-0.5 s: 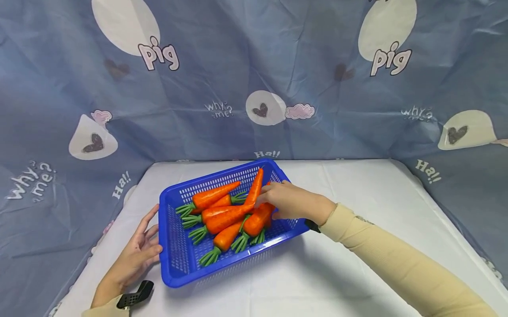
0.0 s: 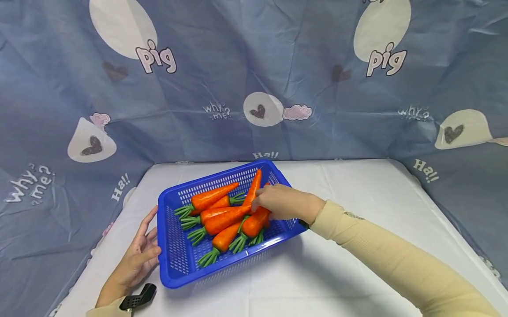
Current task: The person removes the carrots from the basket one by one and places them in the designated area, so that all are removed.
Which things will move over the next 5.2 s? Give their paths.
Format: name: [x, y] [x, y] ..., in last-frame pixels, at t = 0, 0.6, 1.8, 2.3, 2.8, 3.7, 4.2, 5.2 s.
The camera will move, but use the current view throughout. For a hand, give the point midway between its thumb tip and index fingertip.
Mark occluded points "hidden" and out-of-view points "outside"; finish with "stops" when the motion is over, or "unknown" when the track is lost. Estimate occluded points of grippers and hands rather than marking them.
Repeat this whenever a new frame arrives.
orange toy carrot with green top: [257, 220] [257, 220] [258, 215] [261, 203] [268, 192] [285, 180] [296, 174] [316, 170]
right hand: [255, 216] [255, 218] [258, 211] [265, 199] [271, 192] [288, 179] [298, 173] [318, 172]

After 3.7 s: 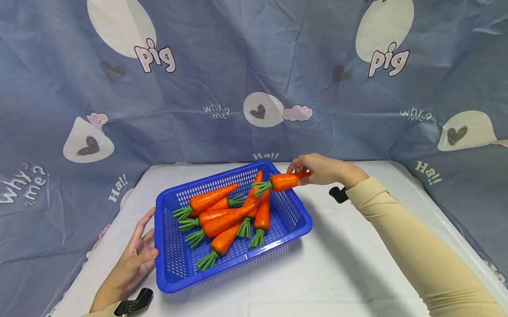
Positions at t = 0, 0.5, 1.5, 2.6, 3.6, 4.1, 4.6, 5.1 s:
orange toy carrot with green top: [285, 181] [296, 175] [321, 170] [321, 182] [320, 186] [321, 188] stops
right hand: [288, 180] [298, 175] [319, 174] [320, 186] stops

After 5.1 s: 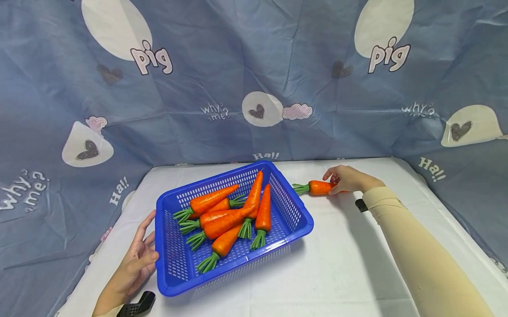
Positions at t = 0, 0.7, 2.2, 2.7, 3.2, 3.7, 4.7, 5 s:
right hand: [322, 188] [309, 181] [245, 196] [224, 207] [214, 219] [215, 226] stops

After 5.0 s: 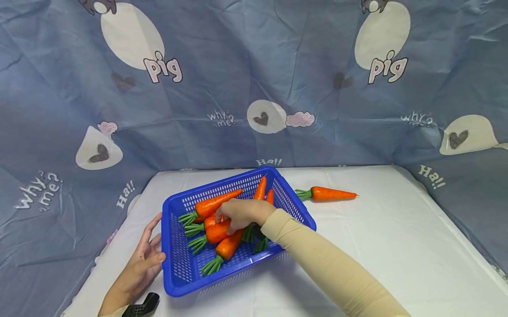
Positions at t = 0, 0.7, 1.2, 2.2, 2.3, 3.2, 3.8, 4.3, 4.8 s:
orange toy carrot with green top: [220, 231] [226, 225] [237, 214] [272, 192] [275, 190] [300, 185] [313, 185] [321, 187] [328, 188]
right hand: [217, 229] [223, 222] [236, 211] [269, 193] [272, 192] [298, 185] [309, 186] [318, 187] [325, 188]

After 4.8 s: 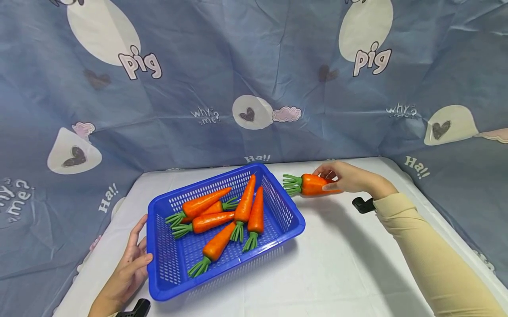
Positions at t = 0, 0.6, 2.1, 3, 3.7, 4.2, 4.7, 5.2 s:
orange toy carrot with green top: [316, 184] [325, 190] [320, 204] stops
right hand: [313, 184] [320, 193] [314, 205] [315, 206] [316, 206] [316, 205] [318, 198] [308, 195]

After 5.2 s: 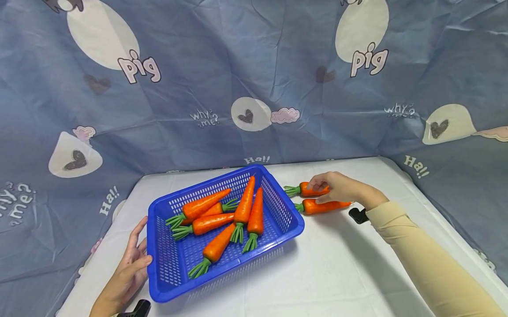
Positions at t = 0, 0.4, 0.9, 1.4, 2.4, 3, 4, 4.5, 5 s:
orange toy carrot with green top: [245, 203] [245, 203] [245, 203] [245, 203] [245, 203] [242, 210] [241, 212] [239, 215] [237, 215]
right hand: [307, 196] [299, 194] [287, 190] [267, 190] [237, 201] [236, 206] [236, 209] [235, 215] [234, 215]

